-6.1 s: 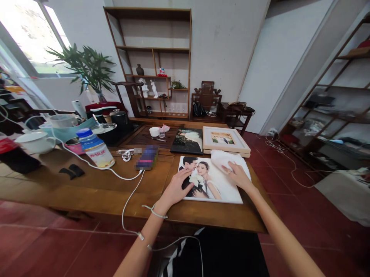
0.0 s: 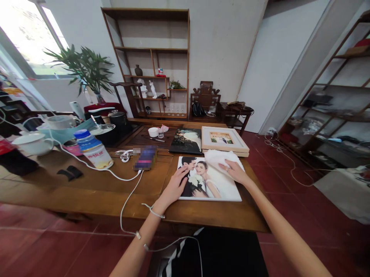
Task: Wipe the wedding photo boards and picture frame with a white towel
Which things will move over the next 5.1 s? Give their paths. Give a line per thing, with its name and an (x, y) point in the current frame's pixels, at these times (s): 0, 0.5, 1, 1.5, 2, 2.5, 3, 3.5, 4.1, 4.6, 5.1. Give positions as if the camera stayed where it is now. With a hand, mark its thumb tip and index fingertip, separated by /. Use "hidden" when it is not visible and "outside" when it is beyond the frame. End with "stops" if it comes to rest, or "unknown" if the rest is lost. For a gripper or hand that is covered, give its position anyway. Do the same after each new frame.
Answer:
white towel: (224, 162) (226, 170) (224, 173) (228, 176) (224, 166) (230, 189) (225, 168) (230, 196) (222, 163) (218, 183) (219, 165)
right hand: (219, 164)/(222, 170) (223, 178)/(230, 184) (223, 185)/(225, 189) (228, 190)/(223, 191) (223, 176)/(218, 176) (231, 206)/(227, 208) (223, 177)/(224, 180) (226, 214)/(227, 217) (216, 165)/(221, 172) (216, 196)/(219, 200) (213, 172)/(215, 176)

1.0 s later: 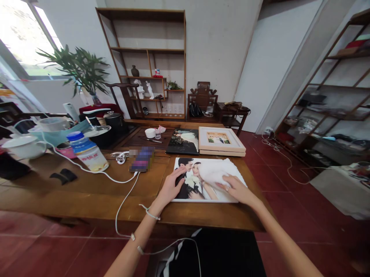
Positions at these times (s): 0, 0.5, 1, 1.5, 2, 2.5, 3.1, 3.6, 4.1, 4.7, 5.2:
white towel: (221, 173) (225, 175) (221, 166) (227, 189) (222, 168) (227, 196) (219, 163) (215, 183) (216, 165) (215, 167) (215, 176)
right hand: (220, 184)/(222, 188) (225, 189)/(220, 191) (220, 176)/(215, 176) (228, 205)/(224, 208) (220, 177)/(221, 180) (222, 214)/(224, 217) (213, 165)/(218, 172) (213, 196)/(216, 200) (211, 172)/(212, 176) (210, 172)/(214, 178) (211, 192)/(205, 192)

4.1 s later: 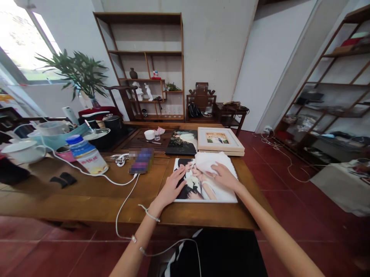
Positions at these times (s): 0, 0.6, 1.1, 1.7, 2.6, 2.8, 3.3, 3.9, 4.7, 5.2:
white towel: (215, 165) (214, 167) (213, 176) (210, 162) (208, 164) (208, 166) (215, 184) (199, 190) (191, 162) (224, 166)
left hand: (185, 181)/(188, 169) (184, 180)/(188, 170) (184, 180)/(188, 169) (184, 180)/(188, 170) (182, 179)/(188, 170) (182, 179)/(188, 169) (182, 179)/(188, 170) (178, 175)/(181, 164) (183, 179)/(187, 173) (182, 178)/(187, 171)
right hand: (209, 173)/(211, 176) (209, 173)/(213, 178) (210, 192)/(204, 193) (205, 168)/(201, 168) (201, 173)/(196, 170) (201, 177)/(195, 174) (213, 202)/(207, 202) (192, 209)/(186, 210) (195, 174)/(181, 168) (229, 180)/(217, 173)

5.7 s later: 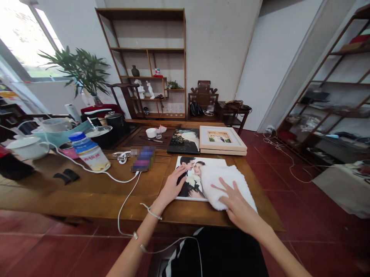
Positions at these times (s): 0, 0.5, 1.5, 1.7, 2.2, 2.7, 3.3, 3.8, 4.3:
white towel: (227, 188) (221, 161) (219, 162) (221, 168) (219, 178) (222, 173) (215, 166) (221, 187) (214, 163)
right hand: (236, 210)/(219, 208) (223, 173)/(211, 167) (221, 175)/(209, 168) (224, 183)/(211, 176) (226, 198)/(209, 193) (225, 191)/(211, 184) (217, 179)/(205, 173) (223, 207)/(207, 201) (212, 173)/(202, 168)

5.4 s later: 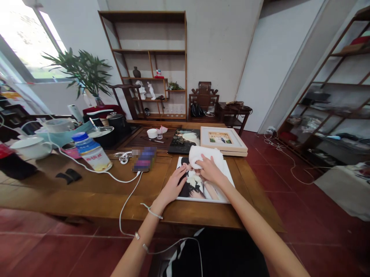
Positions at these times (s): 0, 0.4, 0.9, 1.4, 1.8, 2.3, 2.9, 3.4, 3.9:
white towel: (206, 159) (214, 190) (224, 167) (206, 194) (219, 168) (203, 160) (231, 200) (225, 164) (227, 199)
right hand: (204, 169)/(195, 166) (217, 212)/(199, 207) (225, 181)/(212, 174) (221, 215)/(203, 218) (219, 181)/(207, 175) (206, 174)/(196, 171) (244, 228)/(225, 226) (227, 175)/(215, 170) (238, 227)/(217, 222)

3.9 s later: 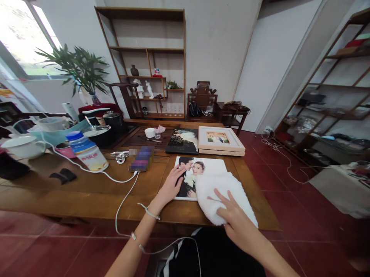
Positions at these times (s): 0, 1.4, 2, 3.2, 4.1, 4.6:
white towel: (224, 198) (221, 168) (213, 169) (203, 168) (197, 188) (202, 163)
left hand: (182, 177)/(188, 168) (182, 177)/(187, 167) (182, 177)/(187, 167) (182, 177)/(186, 166) (176, 170)/(179, 160) (184, 177)/(188, 169)
right hand: (234, 225)/(214, 221) (220, 181)/(209, 174) (211, 181)/(201, 176) (201, 183)/(190, 176) (198, 206)/(184, 207) (199, 176)/(189, 169)

